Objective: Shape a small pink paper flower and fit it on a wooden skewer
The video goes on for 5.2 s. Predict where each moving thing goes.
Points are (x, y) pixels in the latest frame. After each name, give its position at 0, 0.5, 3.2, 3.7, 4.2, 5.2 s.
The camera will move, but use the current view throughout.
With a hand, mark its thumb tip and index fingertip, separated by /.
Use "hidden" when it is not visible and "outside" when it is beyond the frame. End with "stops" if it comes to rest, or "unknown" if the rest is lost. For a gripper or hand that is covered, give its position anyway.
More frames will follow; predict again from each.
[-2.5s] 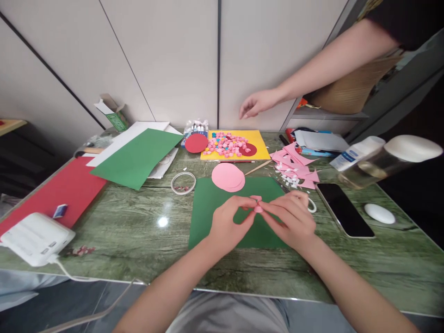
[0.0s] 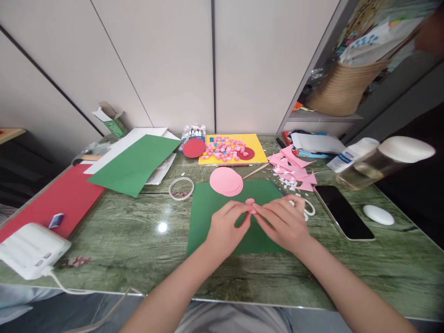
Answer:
white wireless earbud: hidden hidden (247, 284) (236, 261) stops
right hand: (257, 213)/(256, 209) (260, 214)/(260, 213) (265, 295)/(259, 286) (266, 236)/(261, 236) (259, 217)/(259, 215) (263, 218)/(264, 216)

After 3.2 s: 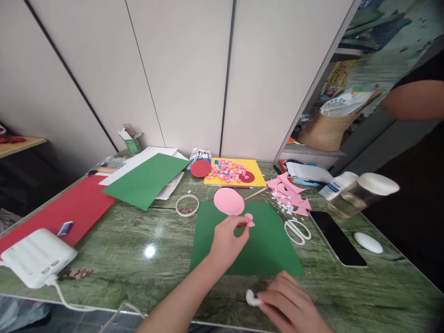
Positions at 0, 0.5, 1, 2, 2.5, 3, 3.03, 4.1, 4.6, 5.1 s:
small pink paper flower: (249, 221) (252, 223) (257, 228) (259, 231) (257, 231) (256, 231) (256, 231) (257, 232) stops
white wireless earbud: (252, 298) (240, 280) stops
left hand: (245, 227)/(252, 225) (248, 230)/(255, 227) (251, 235)/(260, 231) (254, 237)/(257, 234) (256, 229)/(260, 228) (256, 228)/(258, 229) (256, 228)/(258, 229) (256, 231)/(259, 233) (255, 235)/(260, 234) (259, 238)/(258, 238)
right hand: (269, 307)/(263, 300) (268, 252)/(263, 252) (262, 235)/(262, 233) (265, 236)/(266, 233) (264, 236)/(263, 232) (264, 237)/(262, 234) (264, 237)/(262, 234) (263, 234)/(263, 232) (263, 232)/(262, 233) (266, 232)/(261, 229)

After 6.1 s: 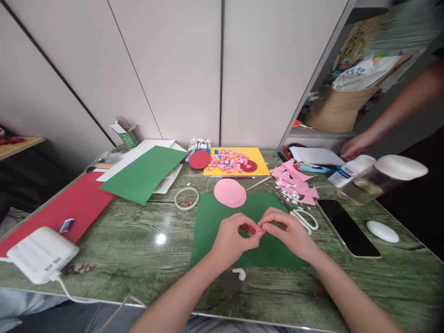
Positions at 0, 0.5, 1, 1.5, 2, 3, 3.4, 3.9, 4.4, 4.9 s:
small pink paper flower: (260, 229) (262, 230) (262, 230) (262, 229) (261, 229) (257, 227) (256, 225) (255, 219) stops
left hand: (260, 234)/(259, 234) (262, 234)/(262, 233) (262, 234)/(261, 233) (262, 234)/(262, 232) (262, 232)/(261, 232) (263, 228)/(257, 232) (263, 227)/(257, 230) (258, 220)/(256, 222) (254, 221)/(253, 223) (258, 221)/(256, 222)
right hand: (262, 224)/(259, 229) (266, 224)/(263, 226) (267, 223)/(267, 230) (267, 223)/(268, 230) (293, 206)/(290, 212) (302, 191)/(305, 197) (296, 191)/(301, 198) (254, 225)/(250, 224) (255, 222)/(251, 223) (257, 220)/(256, 222)

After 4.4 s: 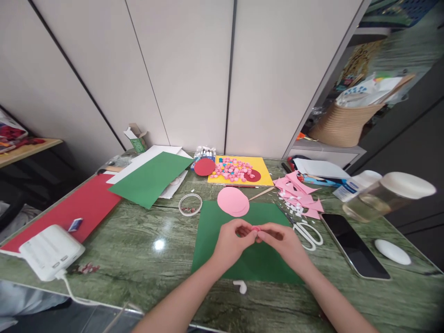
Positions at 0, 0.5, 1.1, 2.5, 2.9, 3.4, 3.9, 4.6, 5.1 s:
small pink paper flower: (255, 230) (258, 229) (257, 229) (257, 230) (257, 230) (257, 230) (247, 227) (245, 224) (247, 223)
wooden skewer: (262, 193) (262, 193) (262, 193) (262, 193) (262, 193) (262, 193) (262, 193) (261, 190) (276, 226)
left hand: (257, 232)/(256, 233) (261, 232)/(259, 232) (260, 231)/(258, 233) (260, 233)/(257, 235) (258, 233)/(256, 235) (259, 232)/(257, 230) (250, 224)/(244, 220) (247, 221)/(242, 219) (250, 223)/(248, 221)
right hand: (258, 233)/(254, 233) (260, 230)/(259, 232) (259, 229)/(260, 234) (259, 231)/(260, 235) (258, 231)/(259, 236) (256, 231)/(259, 234) (266, 218)/(265, 219) (265, 194)/(264, 194) (279, 229)/(279, 225)

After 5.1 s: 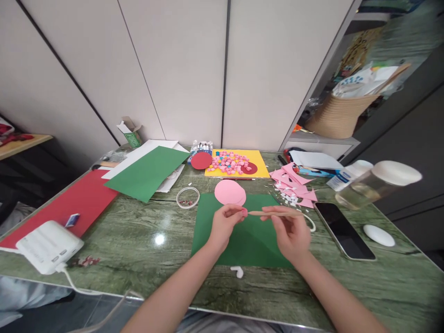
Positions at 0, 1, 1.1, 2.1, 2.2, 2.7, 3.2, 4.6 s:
wooden skewer: (271, 214) (264, 233) (264, 234) (266, 238) (266, 237) (266, 239) (267, 231) (271, 220)
left hand: (246, 213)/(244, 211) (246, 214)/(244, 210) (246, 215)/(244, 210) (247, 216)/(244, 211) (246, 215)/(244, 211) (247, 217)/(246, 213) (250, 221)/(248, 215) (252, 219)/(249, 215)
right hand: (274, 217)/(273, 213) (257, 231)/(257, 237) (256, 231)/(260, 241) (252, 230)/(257, 234) (250, 229)/(251, 224) (252, 225)/(254, 231) (252, 225)/(250, 221) (256, 214)/(252, 207)

